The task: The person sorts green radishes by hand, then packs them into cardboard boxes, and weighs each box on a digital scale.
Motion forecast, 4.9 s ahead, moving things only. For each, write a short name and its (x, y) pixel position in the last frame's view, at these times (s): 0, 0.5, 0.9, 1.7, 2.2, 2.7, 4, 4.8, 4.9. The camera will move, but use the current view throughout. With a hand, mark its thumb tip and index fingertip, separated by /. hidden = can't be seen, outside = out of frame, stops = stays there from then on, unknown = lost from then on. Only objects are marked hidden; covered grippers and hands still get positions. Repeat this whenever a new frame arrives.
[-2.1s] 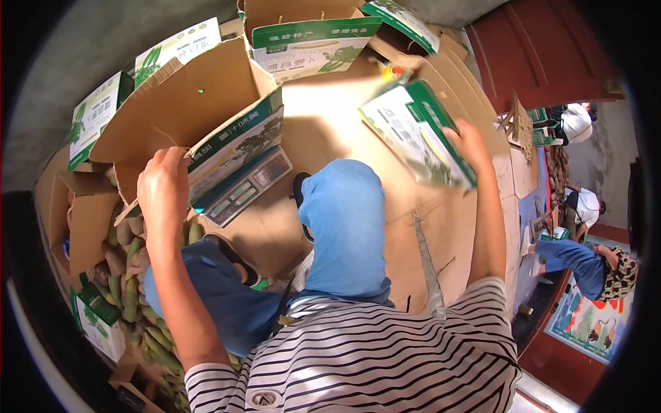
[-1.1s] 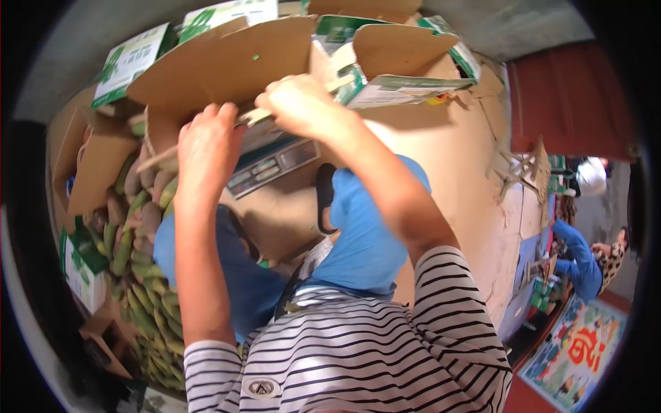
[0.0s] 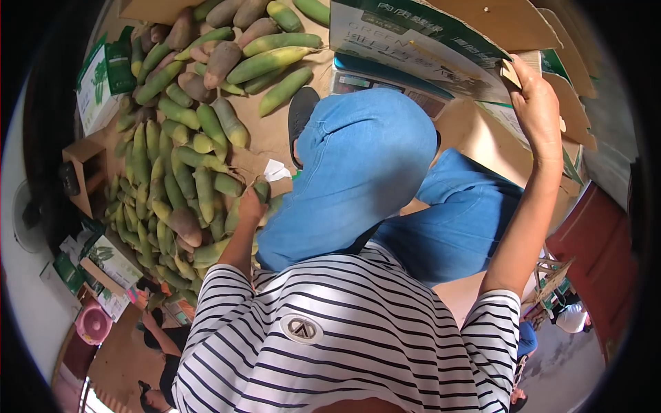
large green and white cardboard box: (434, 39) (434, 34) (444, 33) (430, 38) (428, 29) (436, 28) (428, 28) (447, 27) (452, 29)
green radish: (260, 192) (240, 154) hidden hidden hidden hidden hidden hidden hidden
green radish: (228, 186) (228, 186) (228, 186) (228, 186) (235, 179) (242, 112) hidden (458, 32) (458, 32)
green radish: (233, 216) (233, 216) (233, 216) (233, 216) (233, 216) hidden (241, 179) hidden hidden
left hand: (266, 206)/(251, 191) (253, 160)/(231, 148) outside (240, 204)/(231, 201) (229, 170)/(235, 178) (249, 141)/(254, 129) (237, 193)/(228, 180) unknown
right hand: (516, 86)/(505, 56) (518, 87)/(508, 60) (517, 91)/(507, 60) (518, 87)/(504, 56) (521, 88)/(508, 60) (517, 91)/(505, 57) (515, 92)/(500, 63) (510, 94)/(505, 74) (509, 93)/(505, 74)

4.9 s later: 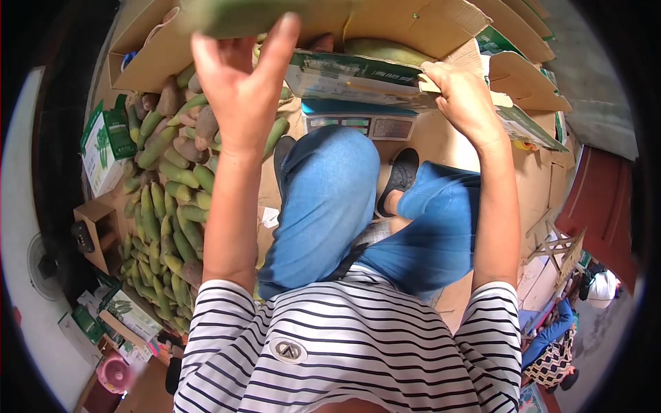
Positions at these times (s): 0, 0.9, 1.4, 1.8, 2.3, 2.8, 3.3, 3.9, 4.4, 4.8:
large green and white cardboard box: (372, 54) (365, 72) (371, 59) (362, 57) (368, 58) (364, 56) (365, 53) (363, 51) (373, 51) (381, 54)
green radish: (272, 253) (272, 253) (281, 239) (186, 151) (349, 50) stops
green radish: (246, 258) (246, 258) (246, 258) (246, 258) (246, 258) (246, 258) (252, 244) (174, 110) (410, 47) (410, 47)
left hand: (259, 29)/(228, 18) (278, 274)/(276, 268) (279, 253)/(270, 243) (215, 151)/(189, 143) (233, 105)/(221, 95) (254, 243)/(247, 238) (259, 246)/(249, 235) (179, 137)/(142, 134) (269, 49)/(239, 31) (346, 77)/(342, 32)
right hand: (440, 90)/(429, 74) (452, 85)/(434, 65) (448, 92)/(430, 66) (440, 91)/(423, 67) (440, 92)/(427, 75) (440, 92)/(424, 72) (440, 91)/(422, 67) (441, 96)/(423, 70) (433, 94)/(424, 79) (424, 89)/(420, 73)

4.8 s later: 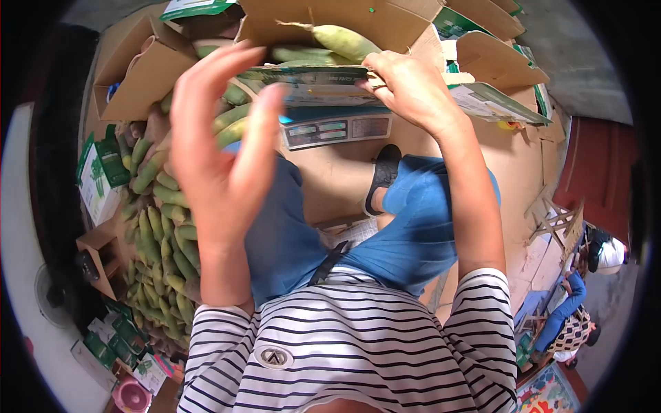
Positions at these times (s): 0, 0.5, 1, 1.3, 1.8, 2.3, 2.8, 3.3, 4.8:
green radish: (346, 42) (366, 44) (378, 45) (381, 48) (383, 49) (376, 48) (360, 44) (359, 45) (348, 39)
left hand: (268, 90)/(256, 52) (376, 63)/(358, 32) (391, 58)/(363, 36) (385, 53)/(363, 36) (383, 52)/(360, 39) (385, 75)/(360, 47) (352, 82)/(348, 53) (348, 88)/(347, 57) (336, 68)/(326, 64)
right hand: (377, 83)/(372, 67) (381, 78)/(385, 62) (386, 81)/(402, 54) (389, 84)/(406, 58) (392, 63)/(408, 50) (400, 44)/(407, 32) (371, 42)/(377, 28) (380, 48)/(387, 39) outside

